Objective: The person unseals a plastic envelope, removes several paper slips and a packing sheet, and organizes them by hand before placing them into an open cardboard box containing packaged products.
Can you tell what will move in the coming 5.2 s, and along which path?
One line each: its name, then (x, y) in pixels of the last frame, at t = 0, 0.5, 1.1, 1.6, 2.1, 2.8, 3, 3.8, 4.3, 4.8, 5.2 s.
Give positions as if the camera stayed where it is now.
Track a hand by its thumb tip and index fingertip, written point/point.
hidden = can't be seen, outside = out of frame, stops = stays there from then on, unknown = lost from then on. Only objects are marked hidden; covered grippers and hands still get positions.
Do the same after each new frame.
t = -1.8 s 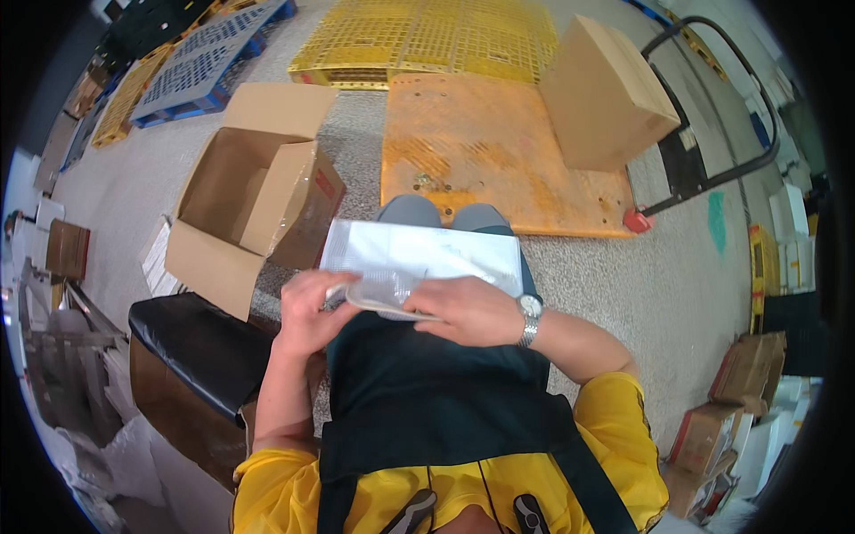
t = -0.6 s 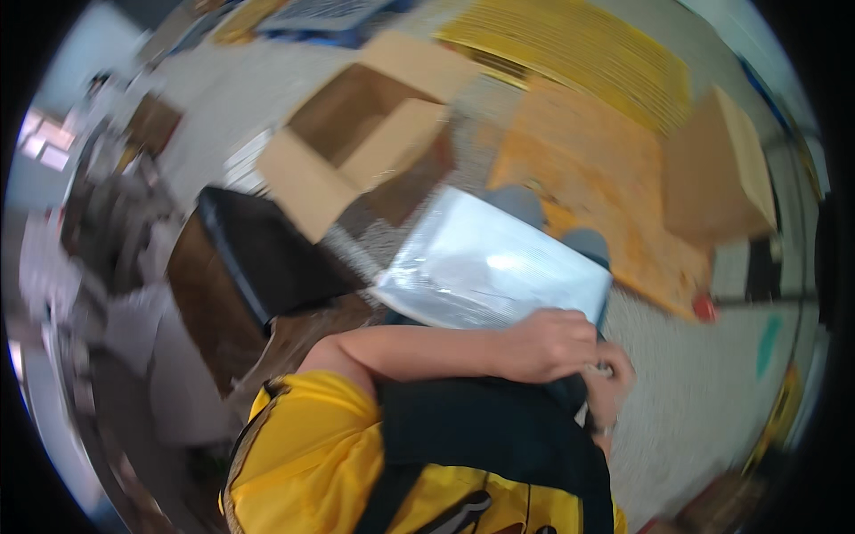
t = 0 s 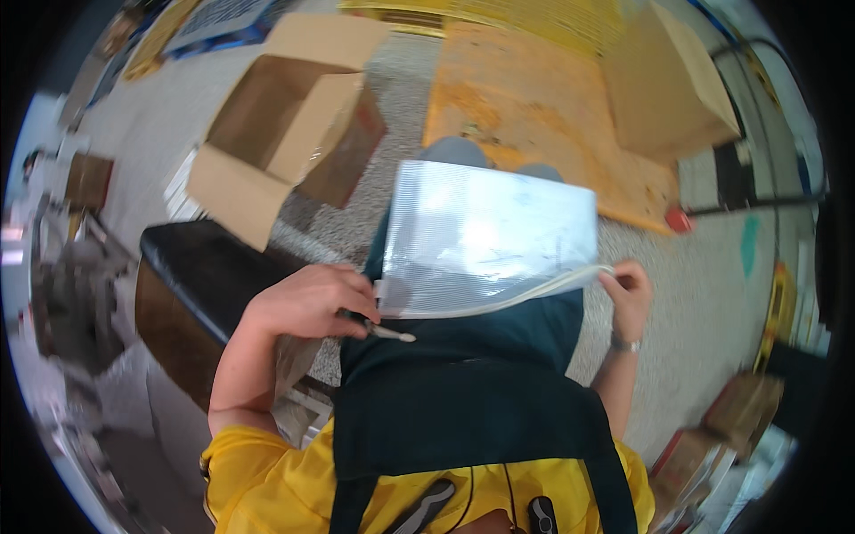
translucent mesh zipper pouch: (488, 243) (494, 238) (540, 236) (536, 218) (502, 234) (576, 145) (533, 211) (495, 222) (452, 288) stops
stack of white label sheets: (492, 230) (507, 223) (543, 226) (505, 228) (508, 216) (544, 134) (522, 205) (652, 315) (519, 180) (468, 186) (403, 120)
small paper slip with black writing: hidden hidden hidden hidden hidden hidden hidden (663, 340) (528, 198) (601, 144) (528, 251)
small paper slip with blue writing: hidden hidden hidden hidden hidden hidden hidden hidden hidden (470, 193) (421, 140)
left hand: (362, 330)/(368, 314) (490, 295)/(474, 290) (546, 198)/(531, 191) (537, 189)/(513, 181) (513, 149)/(497, 130) (494, 153)/(473, 102) (488, 175)/(480, 158) (404, 206)/(412, 197) (489, 172)/(496, 163) (444, 175)/(449, 170) (371, 111)/(373, 107)
right hand: (601, 276)/(611, 277) (612, 286)/(624, 280) (539, 310)/(541, 310) (492, 260)/(491, 229) (503, 244)/(508, 191) (581, 163)/(568, 138) (542, 216)/(539, 190) (676, 341)/(674, 301) (549, 201)/(553, 172) (619, 187)/(613, 174) (577, 281)/(551, 279)

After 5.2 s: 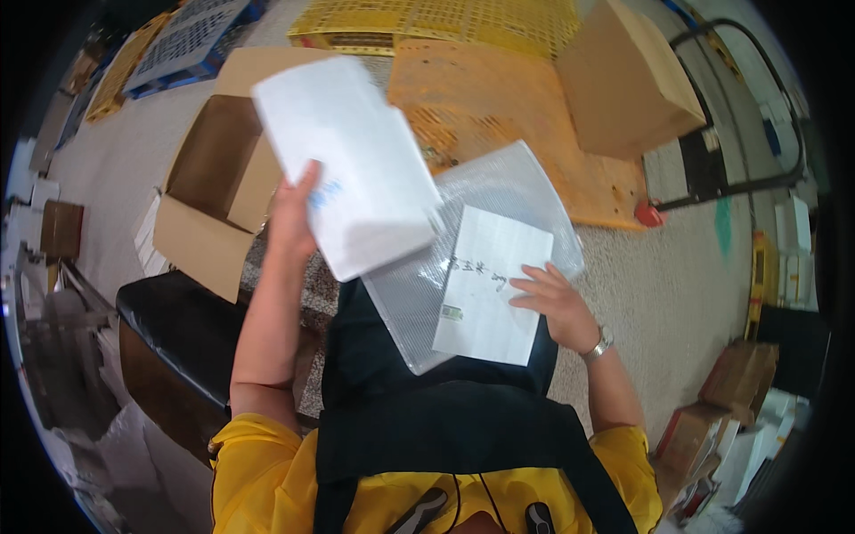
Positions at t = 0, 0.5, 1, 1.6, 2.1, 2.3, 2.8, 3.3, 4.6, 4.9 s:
stack of white label sheets: (350, 167) (432, 133) (324, 127) (422, 170) (445, 180) (412, 179) (380, 147) (395, 148) (412, 162) (413, 162)
small paper slip with black writing: (492, 284) (498, 348) (498, 348) (498, 348) (498, 348) hidden hidden hidden hidden hidden
small paper slip with blue writing: (367, 194) (477, 223) (562, 237) (549, 312) (549, 312) (549, 312) hidden hidden hidden hidden
label sheet marked 150g: hidden hidden hidden hidden (449, 181) (487, 188) (507, 298) (519, 298) stops
left hand: (316, 163)/(319, 155) (372, 148)/(388, 131) (259, 120)/(289, 112) (355, 145)/(379, 135) (359, 143)/(388, 131) (356, 149)/(378, 134) (321, 128)/(339, 116) (319, 128)/(354, 119) (341, 138)/(375, 128) (344, 139)/(373, 129)
right hand: (546, 305)/(519, 307) (494, 194)/(492, 168) (594, 256)/(588, 236) (539, 251)/(528, 227) (511, 200)/(497, 181) (546, 203)/(536, 184) (545, 299)/(535, 301) (597, 220)/(590, 259) (593, 212)/(585, 240) (595, 213)/(586, 239)

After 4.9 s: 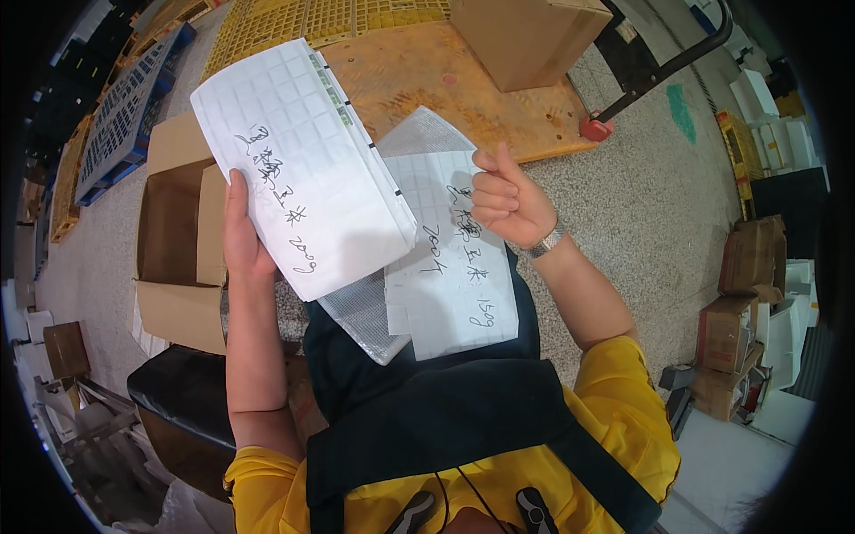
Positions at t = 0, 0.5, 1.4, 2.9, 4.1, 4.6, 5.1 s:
stack of white label sheets: (305, 167) (310, 169) (398, 293) (398, 293) (385, 258) stops
left hand: (239, 173)/(265, 152) (244, 174)/(269, 154) (400, 217)/(397, 197) (448, 213)/(445, 199) (262, 214)/(262, 222) (261, 233)/(253, 242) (271, 223)/(270, 237)
right hand: (504, 141)/(503, 171) (532, 138)/(512, 179) (491, 129)/(392, 155) (445, 144)/(394, 163) (455, 209)/(453, 214) (456, 240)/(453, 228) (455, 241)/(450, 227)

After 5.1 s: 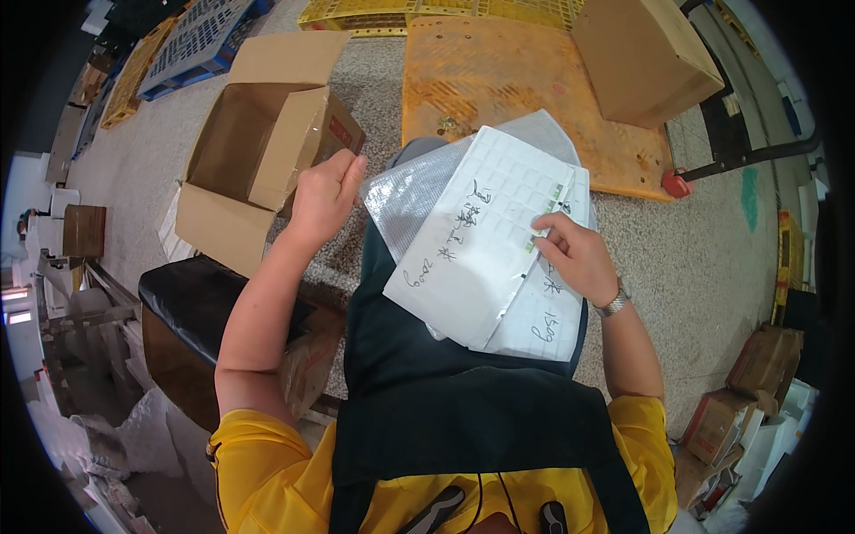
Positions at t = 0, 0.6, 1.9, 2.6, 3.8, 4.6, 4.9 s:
stack of white label sheets: (478, 238) (479, 235) (477, 235) (491, 234) (479, 248) (348, 191) (440, 204)
label sheet marked 200g 520: hidden hidden hidden hidden (468, 246) (346, 191) (443, 201)
left hand: (367, 162)/(359, 177) (383, 173)/(368, 171) (320, 131)/(327, 141) (456, 193)/(448, 192) (459, 211)/(460, 185) (319, 183)/(334, 164) (389, 186)/(384, 153)
right hand: (542, 244)/(541, 229) (542, 245)/(540, 229) (546, 236)/(543, 223) (538, 238)/(547, 224) (590, 233)/(619, 185) (561, 249)/(581, 192) (563, 224)/(563, 197)

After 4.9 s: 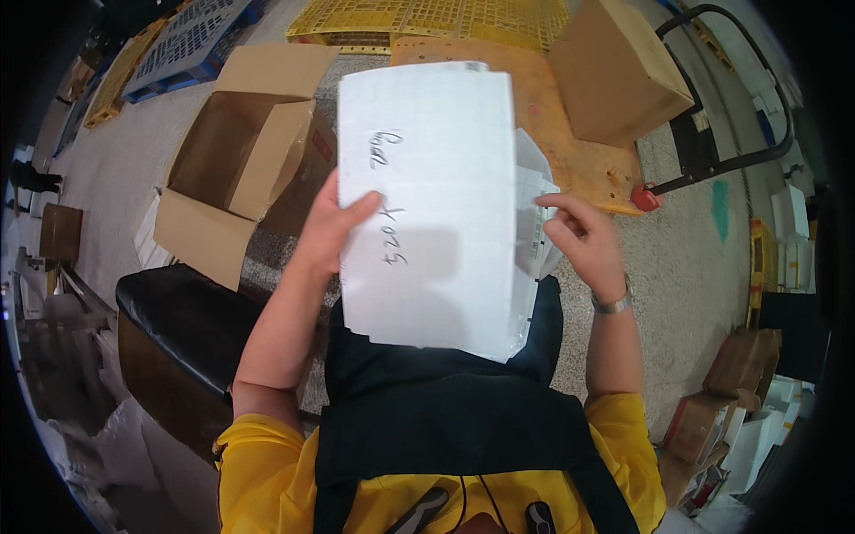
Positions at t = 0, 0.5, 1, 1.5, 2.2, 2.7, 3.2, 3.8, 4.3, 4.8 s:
stack of white label sheets: (427, 211) (455, 216) (434, 197) (339, 120) (469, 183) (382, 141) (398, 150) (453, 182) (444, 182) (426, 176)
label sheet marked 200g 520: (427, 211) (473, 222) (497, 207) hidden hidden hidden hidden hidden hidden hidden
folded label sheet marked 150g: hidden hidden hidden hidden (495, 187) (596, 261) (522, 330) stops
label sheet with small faint writing: hidden hidden hidden hidden hidden (380, 141) (394, 150) (461, 184) (468, 193) (615, 130)
left hand: (378, 195)/(372, 164) (416, 190)/(415, 167) (405, 178)/(402, 152) (287, 116)/(285, 107) (409, 149)/(413, 135) (334, 119)/(339, 112) (340, 119)/(346, 108) (382, 134)/(403, 133) (382, 137)/(395, 127) (374, 133)/(388, 127)
right hand: (541, 231)/(539, 208) (558, 207)/(541, 202) (554, 205)/(544, 200) (561, 269)/(545, 259) (515, 200)/(503, 183) (584, 224)/(579, 204) (553, 221)/(538, 197) (508, 201)/(493, 180) (515, 195)/(499, 173) (625, 172)/(624, 154)

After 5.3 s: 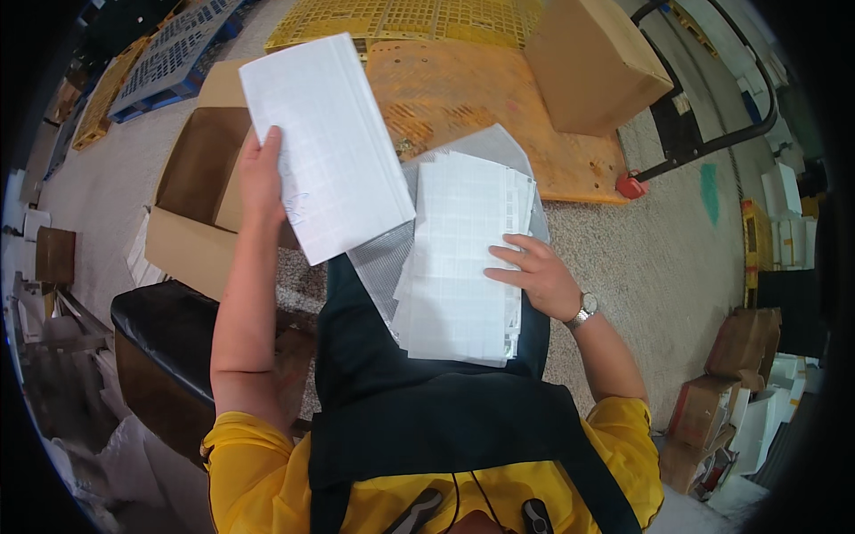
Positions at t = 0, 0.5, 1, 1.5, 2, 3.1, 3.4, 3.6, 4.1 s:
stack of white label sheets: (327, 147) (450, 218) (437, 219) (454, 263) (458, 327) (444, 232) (378, 213) (411, 219) (485, 166)
folded white sheet with blue writing: hidden (492, 216) (573, 192) (558, 210) (534, 192) (568, 221) (631, 122) (648, 55) (647, 54)
label sheet with small faint writing: (461, 260) (458, 295) (455, 331) hidden hidden hidden hidden hidden hidden
left hand: (278, 129)/(288, 120) (413, 167)/(418, 154) (414, 178)/(431, 182) (434, 217)/(429, 190) (473, 216)/(466, 162) (396, 228)/(401, 205) (347, 216)/(361, 197) (365, 223)/(370, 202) (414, 192)/(412, 172)
right hand: (530, 268)/(498, 266) (504, 225)/(496, 197) (604, 203)/(598, 179) (591, 235)/(591, 251) (571, 183)/(555, 151) (569, 219)/(564, 196) (647, 141)/(647, 126) (660, 75)/(659, 72) (545, 181)/(495, 167)

